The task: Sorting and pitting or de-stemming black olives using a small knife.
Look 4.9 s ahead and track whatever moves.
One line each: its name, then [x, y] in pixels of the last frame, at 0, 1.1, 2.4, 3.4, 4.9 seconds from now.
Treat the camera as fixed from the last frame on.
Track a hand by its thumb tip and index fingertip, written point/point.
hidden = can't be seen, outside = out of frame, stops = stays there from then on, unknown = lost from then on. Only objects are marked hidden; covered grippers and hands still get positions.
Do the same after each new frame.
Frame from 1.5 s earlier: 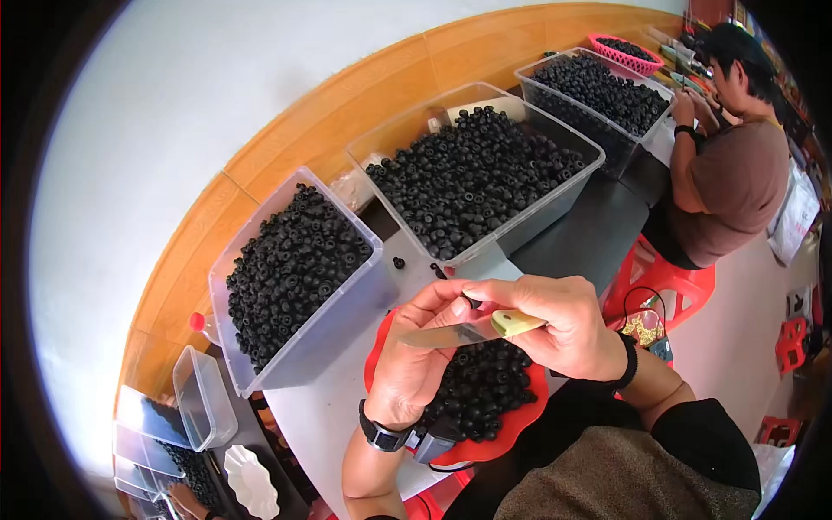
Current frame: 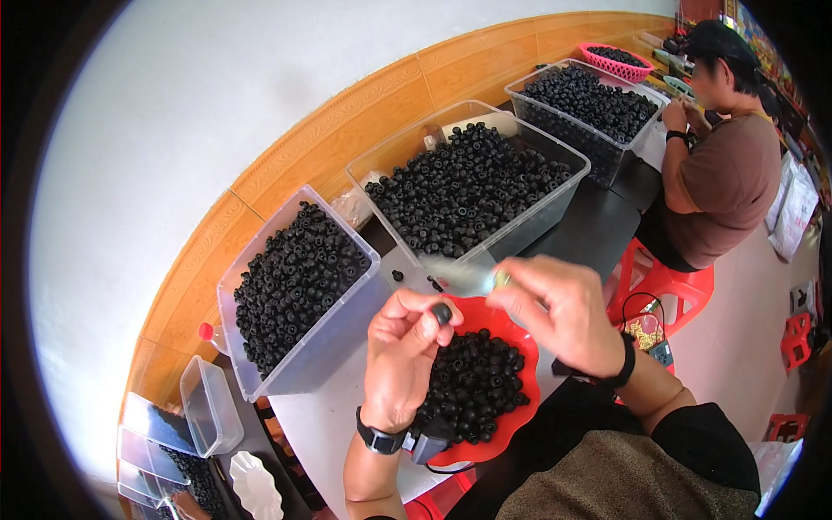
small knife with pale yellow handle: [486, 281] [478, 314] [493, 294] [479, 334] [498, 293]
black olive: [441, 313] hidden [460, 329] [449, 316] [493, 340]
left hand: [433, 316]/[436, 310] [438, 320]/[438, 309] [453, 332]/[452, 297] [440, 327]/[437, 313] [484, 337]/[482, 319]
right hand: [501, 301]/[507, 283] [494, 335]/[498, 304] [490, 319]/[478, 310] [497, 351]/[496, 319] [501, 326]/[494, 321]

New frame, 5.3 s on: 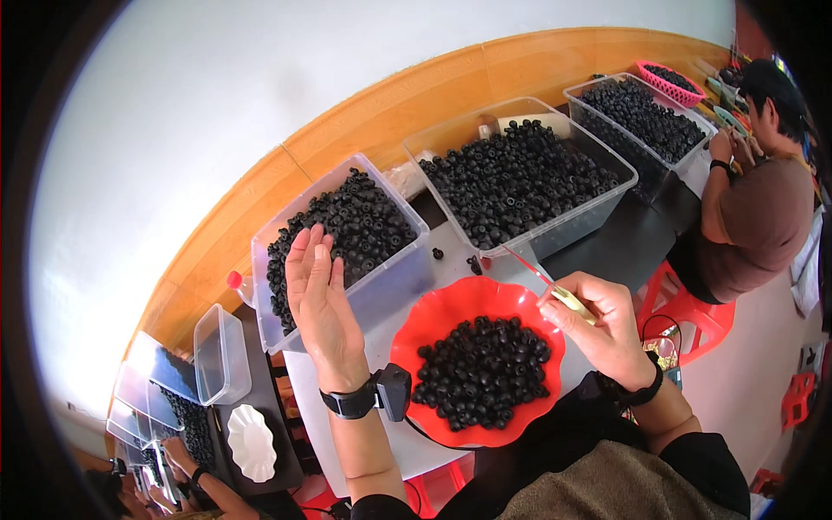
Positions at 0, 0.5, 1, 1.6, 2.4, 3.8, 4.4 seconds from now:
small knife with pale yellow handle: [553, 289] [569, 278] [571, 279] [552, 291] [532, 297] [524, 297] [507, 311]
left hand: [321, 248]/[314, 231] [509, 321]/[508, 312] [527, 349]/[528, 333] [478, 293]/[479, 267] [454, 287]/[461, 270] [452, 279]/[465, 266] [457, 296]/[458, 279]
right hand: [548, 307]/[546, 306] [567, 300]/[564, 297] [573, 299]/[568, 298] [554, 311]/[550, 307] [539, 318]/[543, 305] [531, 317]/[538, 301] [516, 329]/[528, 311]

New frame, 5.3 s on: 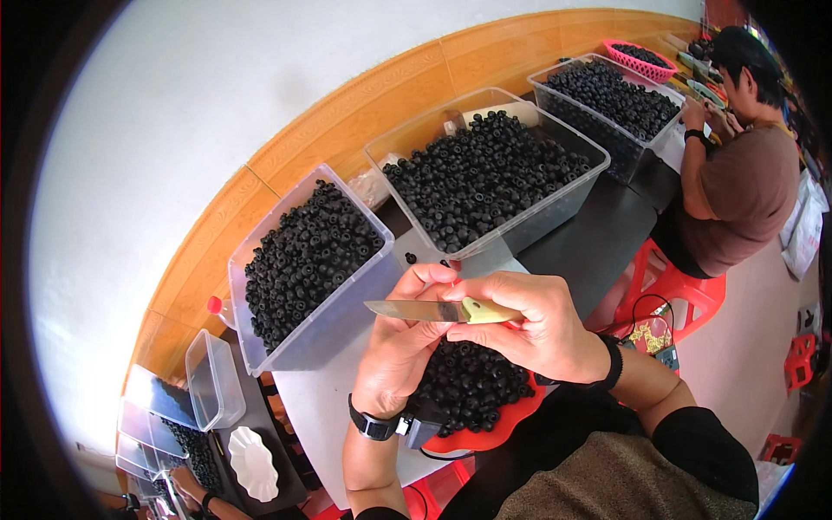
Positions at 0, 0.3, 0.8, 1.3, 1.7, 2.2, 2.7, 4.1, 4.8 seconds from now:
small knife with pale yellow handle: [452, 312] [450, 318] [452, 334] [462, 370] [473, 329] [475, 318] [480, 313] [489, 301] [501, 310]
black olive: [452, 302] [458, 303] [460, 303] [463, 310] [456, 303] [452, 298] [450, 299] [470, 326] [383, 288]
left hand: [449, 312]/[449, 274] [443, 317]/[452, 280] [445, 304]/[445, 274] [445, 311]/[456, 295] [442, 307]/[450, 292] [438, 306]/[439, 289] [438, 313]/[438, 301] [455, 324]/[454, 300] [483, 337]/[477, 303]
right hand: [462, 330]/[458, 291] [463, 323]/[450, 286] [475, 317]/[469, 294] [469, 328]/[479, 314] [486, 319]/[494, 294] [490, 340]/[496, 302] [495, 327]/[502, 295] [495, 332]/[498, 297] [490, 333]/[489, 334]

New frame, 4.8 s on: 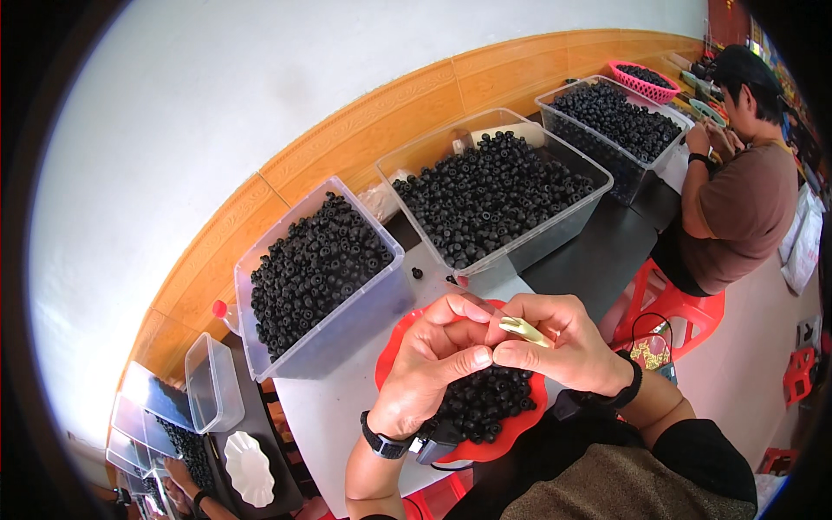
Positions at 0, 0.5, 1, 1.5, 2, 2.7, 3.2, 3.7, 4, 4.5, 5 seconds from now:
small knife with pale yellow handle: [508, 324] [502, 304] [499, 321] [490, 365] [474, 402] [467, 390] [493, 303] [489, 284] [498, 282] [464, 359] [471, 299]
black olive: [394, 300] [346, 276] hidden hidden hidden hidden hidden hidden hidden hidden hidden
black olive: hidden hidden hidden hidden hidden hidden [483, 330] [472, 333] [419, 306] [314, 297] [356, 294]
left hand: [490, 349]/[485, 317] [338, 290]/[336, 276] [291, 297]/[294, 284] [298, 297]/[300, 279] [306, 295]/[309, 278] [308, 296]/[312, 279] [454, 329]/[451, 309] [470, 343]/[464, 316] [415, 320]/[409, 294] [297, 310]/[303, 272] [341, 300]/[353, 273]
right hand: [497, 345]/[496, 347] [503, 328]/[497, 327] [497, 336]/[498, 333] [506, 363]/[506, 346] [496, 402]/[492, 384] [489, 388]/[496, 374] [485, 331]/[487, 336] [479, 322]/[472, 320] [483, 312]/[487, 315] [488, 359]/[487, 349] [480, 321]/[487, 313]

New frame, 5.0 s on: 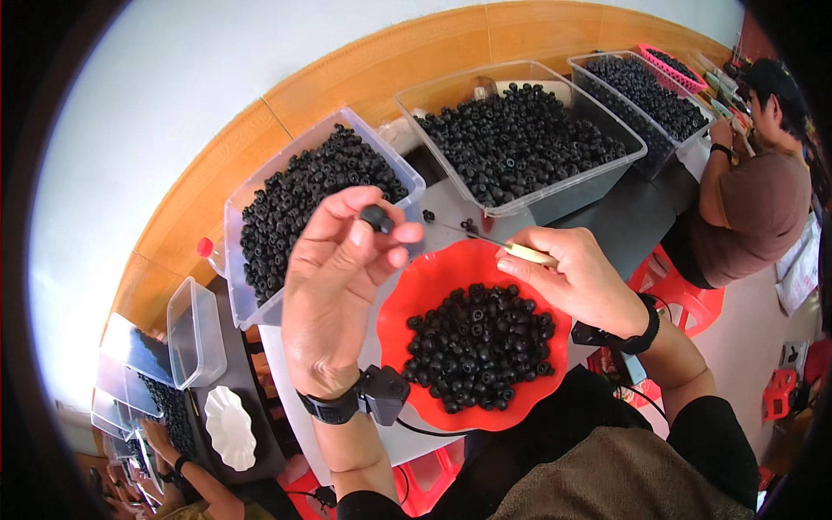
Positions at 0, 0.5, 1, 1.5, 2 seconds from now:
small knife with pale yellow handle: [498, 244] [516, 240] [493, 268] [490, 265] [490, 256]
black olive: [376, 218] [423, 228] [443, 239] [453, 244] [448, 240]
left hand: [357, 223]/[373, 194] [414, 233]/[430, 209] [433, 248]/[440, 216] [446, 260]/[435, 236] [438, 256]/[434, 236]
right hand: [507, 269]/[512, 261] [531, 264]/[529, 242] [508, 292]/[523, 261] [509, 291]/[523, 254] [509, 275]/[522, 249]

